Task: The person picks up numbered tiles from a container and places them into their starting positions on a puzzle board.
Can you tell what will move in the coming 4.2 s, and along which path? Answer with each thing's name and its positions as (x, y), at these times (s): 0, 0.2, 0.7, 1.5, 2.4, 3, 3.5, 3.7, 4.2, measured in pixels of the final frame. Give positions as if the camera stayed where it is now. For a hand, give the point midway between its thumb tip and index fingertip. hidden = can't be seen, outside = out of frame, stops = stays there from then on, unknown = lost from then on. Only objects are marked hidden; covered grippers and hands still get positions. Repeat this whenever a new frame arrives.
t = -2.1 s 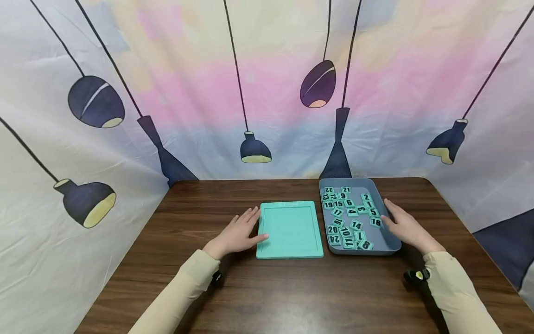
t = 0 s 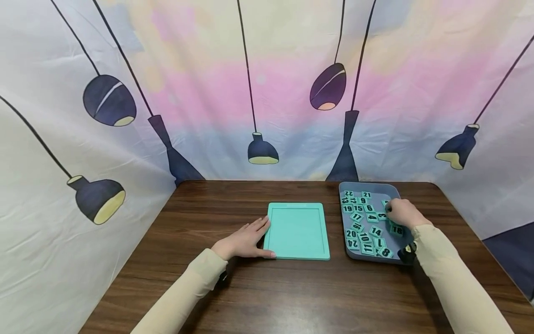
mint number 1 tile: hidden hidden (382, 210) (375, 202) (311, 191) (286, 208) (279, 212) stops
right hand: (381, 213) (381, 211) (374, 210) (368, 202) (302, 191) (277, 209) (270, 214) stops

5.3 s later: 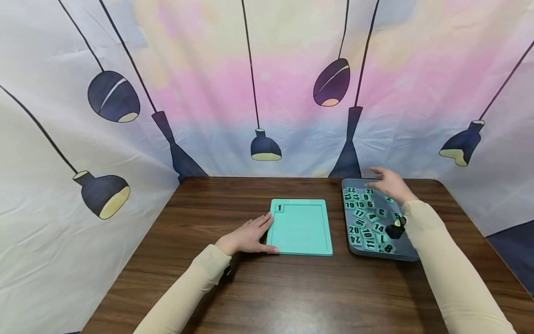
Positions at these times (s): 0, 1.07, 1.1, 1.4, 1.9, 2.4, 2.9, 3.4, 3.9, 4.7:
mint number 2 tile: (389, 198) (389, 199) (389, 199) (388, 200) (385, 201) (365, 189) (324, 185) (299, 195) (291, 207) (288, 208)
right hand: (362, 176) (381, 198) (382, 198) (381, 201) (377, 201) (359, 188) (317, 184) (292, 195) (283, 207) (283, 206)

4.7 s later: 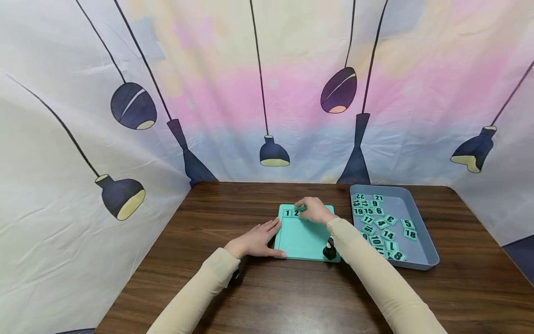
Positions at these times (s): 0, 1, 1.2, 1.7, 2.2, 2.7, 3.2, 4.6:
mint number 3 tile: (390, 220) (390, 220) (390, 220) (390, 220) (390, 220) (389, 220) (387, 222) (334, 200)
right hand: (291, 210) (364, 190) (373, 194) (382, 210) (384, 219) (384, 222) (383, 224) (330, 201)

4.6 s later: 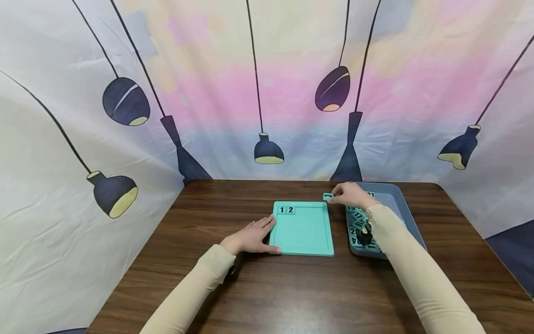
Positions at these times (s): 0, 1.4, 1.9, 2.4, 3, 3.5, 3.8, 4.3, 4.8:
mint number 3 tile: (328, 197) (305, 213) (299, 210) stops
right hand: (324, 198) (303, 219) (298, 216) (303, 209) (348, 193) (362, 213) (361, 219) (362, 223) (362, 224)

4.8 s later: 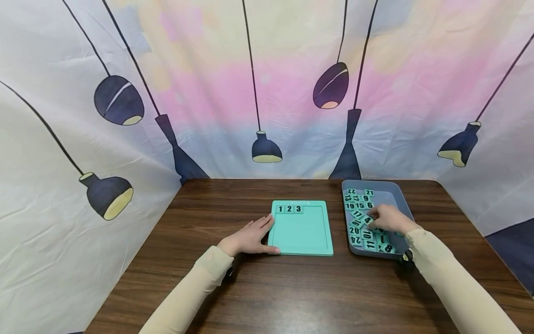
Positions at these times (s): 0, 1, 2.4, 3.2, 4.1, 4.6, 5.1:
mint number 4 tile: (368, 220) (334, 202) (308, 209) stops
right hand: (361, 222) (328, 202) (301, 210) (338, 191) (384, 202) (392, 215) unknown

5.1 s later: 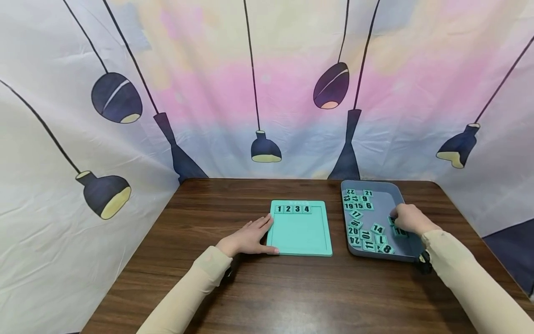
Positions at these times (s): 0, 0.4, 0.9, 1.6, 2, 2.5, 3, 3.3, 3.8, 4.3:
mint number 5 tile: (393, 219) (390, 218) (385, 219) (358, 195) (325, 196) (316, 211) stops

